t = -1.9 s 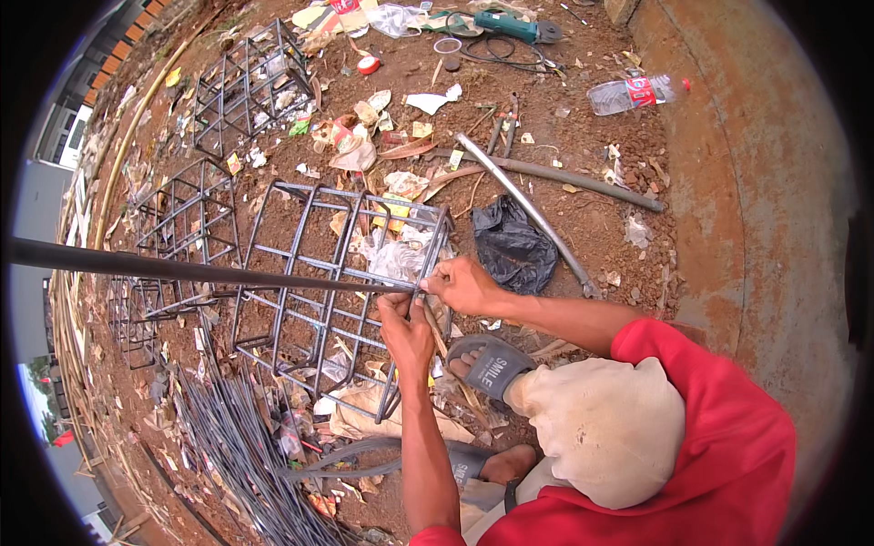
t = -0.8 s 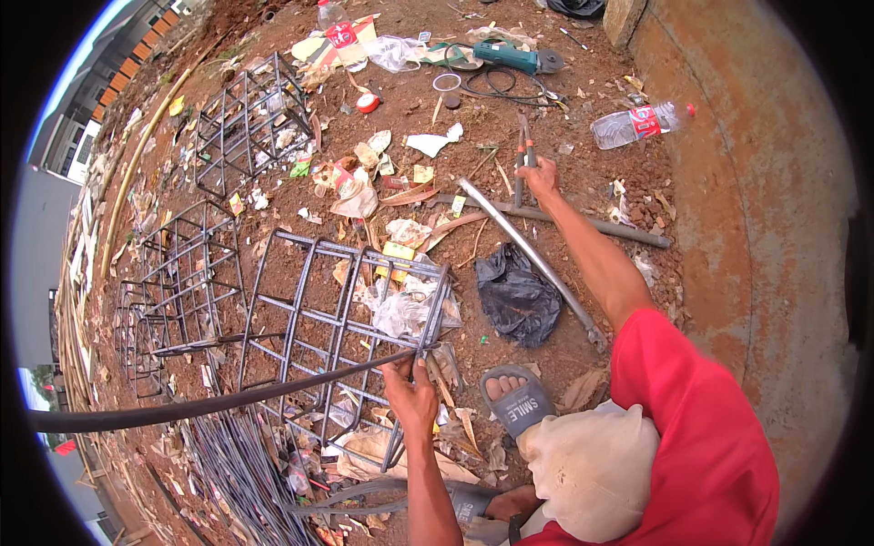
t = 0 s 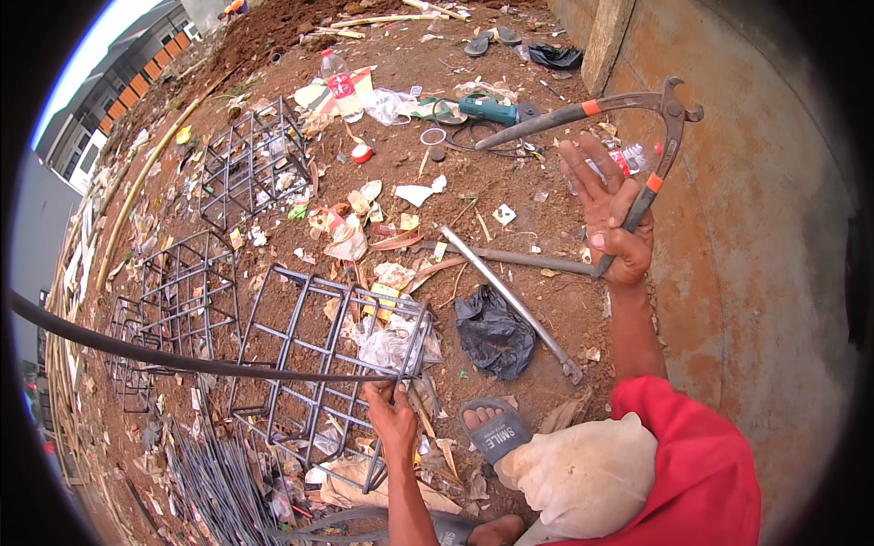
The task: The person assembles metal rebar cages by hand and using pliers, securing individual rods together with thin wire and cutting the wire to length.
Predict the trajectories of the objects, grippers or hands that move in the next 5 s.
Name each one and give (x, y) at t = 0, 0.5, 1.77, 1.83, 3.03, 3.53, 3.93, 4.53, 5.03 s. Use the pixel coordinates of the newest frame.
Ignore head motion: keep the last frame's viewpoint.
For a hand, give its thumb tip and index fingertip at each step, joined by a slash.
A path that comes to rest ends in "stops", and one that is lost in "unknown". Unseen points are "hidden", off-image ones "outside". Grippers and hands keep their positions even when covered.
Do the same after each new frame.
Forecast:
pliers with orange-banded handles: (631, 136) (448, 300) (442, 354) (444, 353) (451, 364) (452, 341) (451, 338) (456, 386) (451, 385)
long rebar rod: (212, 366) (210, 356) (367, 259) (367, 260) (377, 259) (359, 278) (343, 270) (339, 262) (349, 267)
left hand: (395, 391)/(386, 387) (402, 386)/(392, 381) (406, 380)/(394, 374) (405, 380)/(393, 373) (408, 387)/(393, 359) (410, 388)/(394, 361) (406, 384)/(393, 361) (407, 382)/(379, 361) (408, 382)/(387, 368)
right hand: (589, 242)/(608, 226) (479, 326)/(467, 323) (482, 342)/(456, 317) (483, 343)/(457, 319) (511, 368)/(460, 336) (495, 325)/(459, 315) (490, 321)/(457, 313) (480, 398)/(480, 393) (490, 399)/(491, 400)

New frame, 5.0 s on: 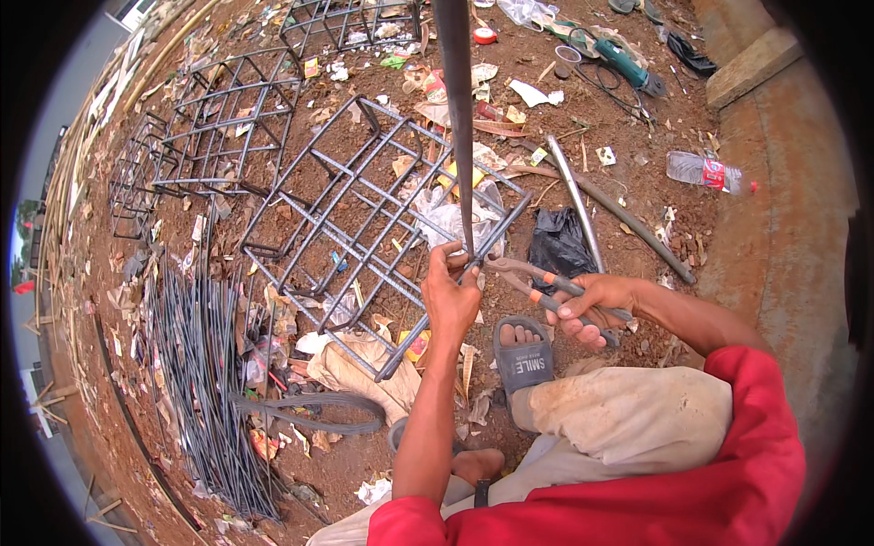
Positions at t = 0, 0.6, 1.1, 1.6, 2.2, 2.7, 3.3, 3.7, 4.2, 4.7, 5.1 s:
pliers with orange-banded handles: (544, 287) (551, 251) (549, 233) (571, 265) (551, 257) (552, 259) (552, 279) (544, 287) (534, 277) (565, 313) hidden
long rebar rod: (460, 120) (482, 129) (498, 126) (482, 128) (484, 132) (499, 136) (519, 136) (484, 144) (270, 115) (272, 204) (266, 219)
left hand: (472, 268)/(455, 244) (497, 267)/(468, 244) (500, 264)/(471, 249) (508, 274)/(473, 243) (506, 271)/(471, 243) (502, 268)/(471, 238) (475, 275)/(470, 236) (471, 277)/(466, 238) (463, 269)/(460, 235) (483, 306)/(454, 283) (476, 264)/(464, 261)
right hand: (561, 318)/(557, 320) (589, 272)/(579, 227) (591, 234)/(576, 214) (607, 288)/(601, 266) (589, 267)/(576, 242) (593, 278)/(586, 264) (595, 315)/(582, 314) (587, 325)/(572, 322) (581, 315)/(545, 301) (574, 336)/(570, 312) (484, 255)/(481, 258)

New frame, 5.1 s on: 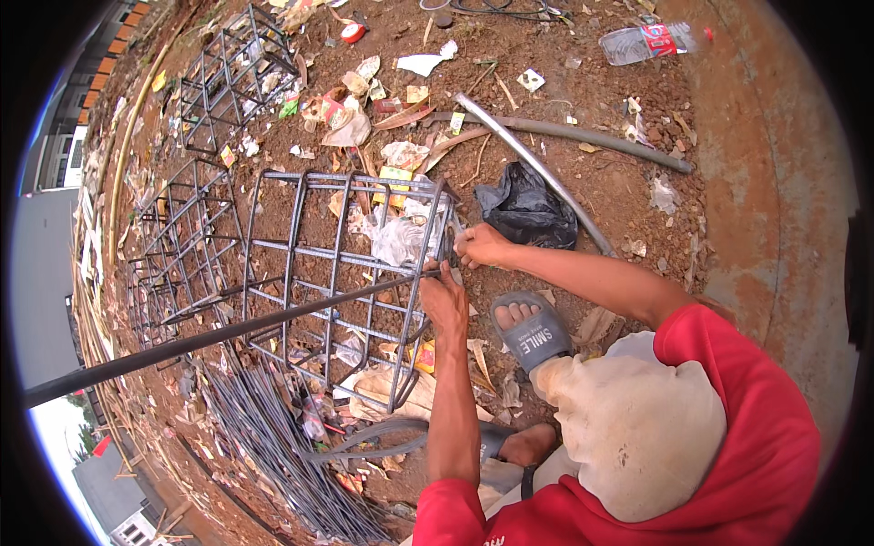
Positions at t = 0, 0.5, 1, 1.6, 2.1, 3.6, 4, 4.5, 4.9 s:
rebar cage: (348, 280) (316, 282) (275, 279) (306, 295) (268, 260) (240, 262) (244, 256) stops
long rebar rod: (246, 326) (195, 273) (194, 268) (189, 219) (203, 191) (190, 182) stops
piece of thin tie wire: hidden (454, 240) (448, 234) (457, 224) (467, 213) (325, 249) (302, 244) (376, 228) (346, 249)
left hand: (444, 264)/(433, 265) (370, 261)/(370, 266) (287, 264)/(298, 267) (341, 288)/(356, 291) (255, 221)/(279, 233) (279, 226)/(298, 234) (266, 214)/(287, 228) (262, 214)/(281, 232) (263, 214)/(280, 236)
right hand: (452, 248)/(454, 250) (453, 256)/(457, 238) (447, 250)/(455, 235) (475, 178)/(442, 177) (469, 216)/(466, 206) (346, 256)/(329, 247) (321, 252)/(300, 230) (409, 198)/(376, 201) (355, 264)/(340, 231)

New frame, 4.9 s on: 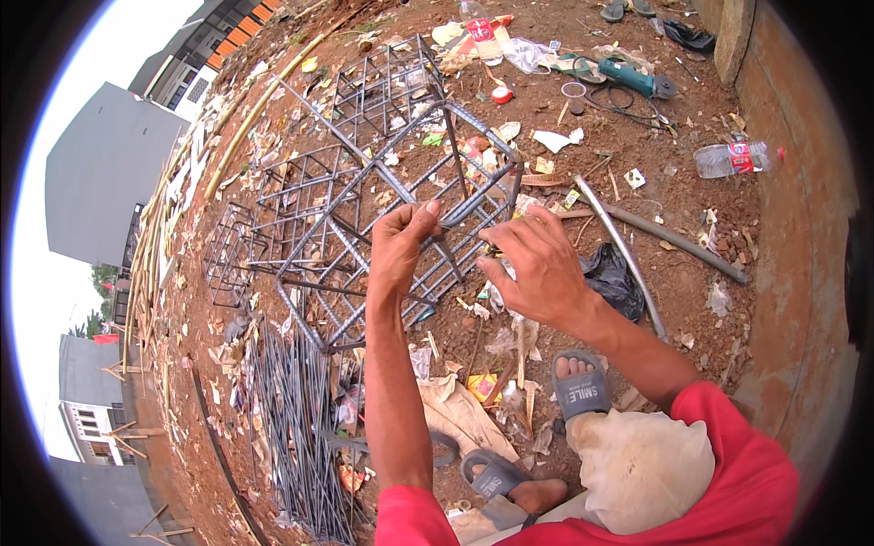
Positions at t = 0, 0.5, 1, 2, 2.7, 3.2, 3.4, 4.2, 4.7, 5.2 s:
rebar cage: (396, 228) (388, 233) (384, 239) (392, 230) (388, 230) (382, 235) (377, 239) (383, 232) (385, 231) (388, 227)
long rebar rod: (363, 154) (362, 160) (356, 157) (358, 160) (354, 153) (340, 153) (329, 149) (349, 153) (351, 156) (357, 151)
piece of thin tie wire: (489, 248) hidden hidden (456, 224) (454, 233) (434, 240) (438, 227) (447, 232) stops
left hand: (434, 201)/(436, 224) (402, 196)/(406, 206) (435, 261)/(421, 258) (422, 269)/(425, 279) (426, 231)/(423, 242) (405, 249)/(421, 243) (419, 234)/(407, 216) (438, 244)/(451, 216) (439, 243)/(447, 225) (440, 240)/(445, 223)
right hand: (490, 262)/(490, 235) (482, 196)/(483, 193) (453, 211)/(451, 215) (455, 234)/(456, 219) (443, 248)/(439, 242) (437, 252)/(444, 235) (440, 239)/(452, 226) (457, 222)/(477, 223) (462, 231)/(458, 231) (471, 260)/(505, 192)

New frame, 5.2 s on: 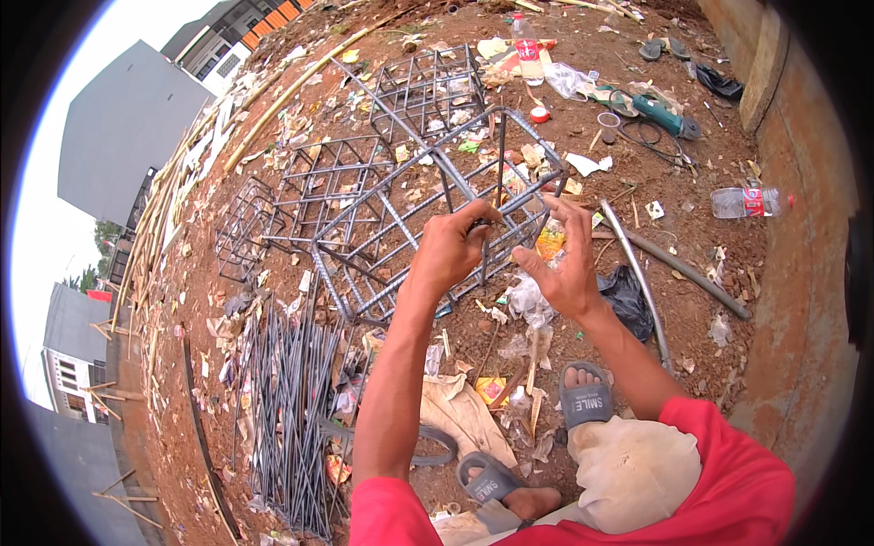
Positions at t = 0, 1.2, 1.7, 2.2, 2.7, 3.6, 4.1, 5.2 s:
pliers with orange-banded handles: hidden (629, 361) (642, 340) (600, 231) (600, 226) (573, 291) (587, 266) (565, 295)
rebar cage: (434, 216) (437, 228) (431, 225) (426, 233) (427, 236) (434, 235) (438, 232) (451, 222)
long rebar rod: (417, 139) (428, 152) (417, 147) (417, 150) (414, 148) (419, 149) (427, 149) (438, 146)
piece of thin tie wire: (489, 227) (490, 217) (484, 214) (500, 217) (506, 218) (509, 237) (514, 235) (505, 233)
left hand: (481, 236)/(489, 220) (481, 227)/(495, 207) (485, 231)/(493, 202) (491, 229)/(500, 203) (491, 231)/(504, 210) (503, 243)/(512, 218) (496, 244)/(508, 226) (503, 245)/(512, 217)
right hand: (515, 255)/(552, 198) (629, 379)/(637, 359) (643, 370)/(641, 365) (625, 262)/(601, 213) (616, 268)/(605, 222) (583, 322)/(552, 325) (599, 303)/(603, 254) (583, 321)/(557, 331)

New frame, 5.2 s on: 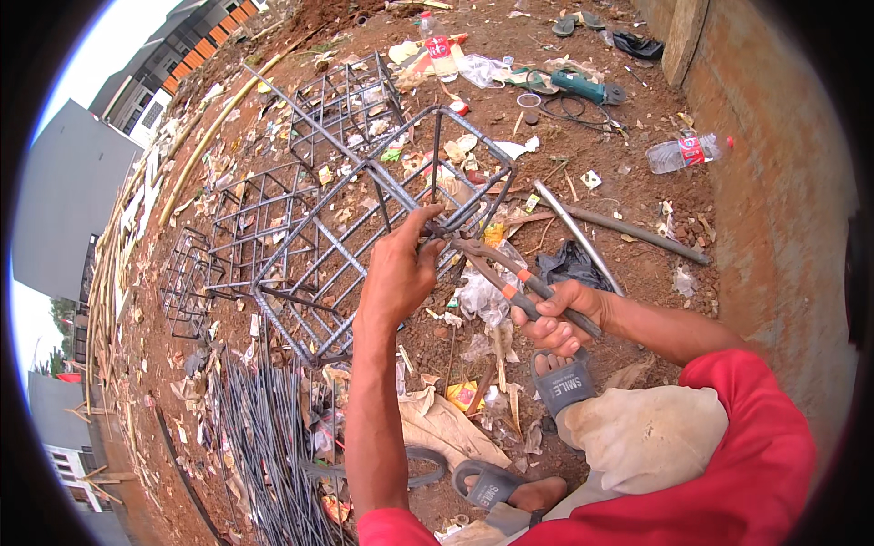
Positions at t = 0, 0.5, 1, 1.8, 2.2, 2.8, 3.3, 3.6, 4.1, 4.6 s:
pliers with orange-banded handles: (516, 283) (517, 249) (487, 302) (476, 311) (487, 307) (489, 307) (509, 287) (516, 269) (524, 275) (505, 303)
rebar cage: (380, 232) (374, 230) (364, 247) (357, 250) (357, 251) (364, 254) (368, 254) (369, 248) (370, 271) (364, 263)
long rebar rod: (352, 154) (348, 152) (327, 169) (323, 176) (323, 176) (329, 174) (334, 167) (339, 162) (333, 184) (330, 183)
piece of thin tie wire: (438, 232) (437, 225) (417, 263) (407, 262) (415, 265) (424, 266) (436, 255) (442, 244) (444, 272) (430, 272)
left hand: (439, 245)/(443, 214) (425, 221)/(426, 209) (402, 248)/(403, 240) (398, 240)/(398, 236) (407, 243)/(405, 238) (419, 249)/(415, 239) (417, 222)/(370, 209) (425, 215)/(417, 233) (424, 244)/(419, 268) (410, 243)/(407, 265)
right hand: (541, 306)/(515, 322) (540, 293)/(544, 246) (525, 296)/(499, 351) (506, 349)/(481, 362) (515, 332)/(493, 314) (514, 335)/(488, 326) (547, 340)/(528, 265) (560, 295)/(541, 241) (568, 293)/(535, 255) (543, 343)/(514, 305)

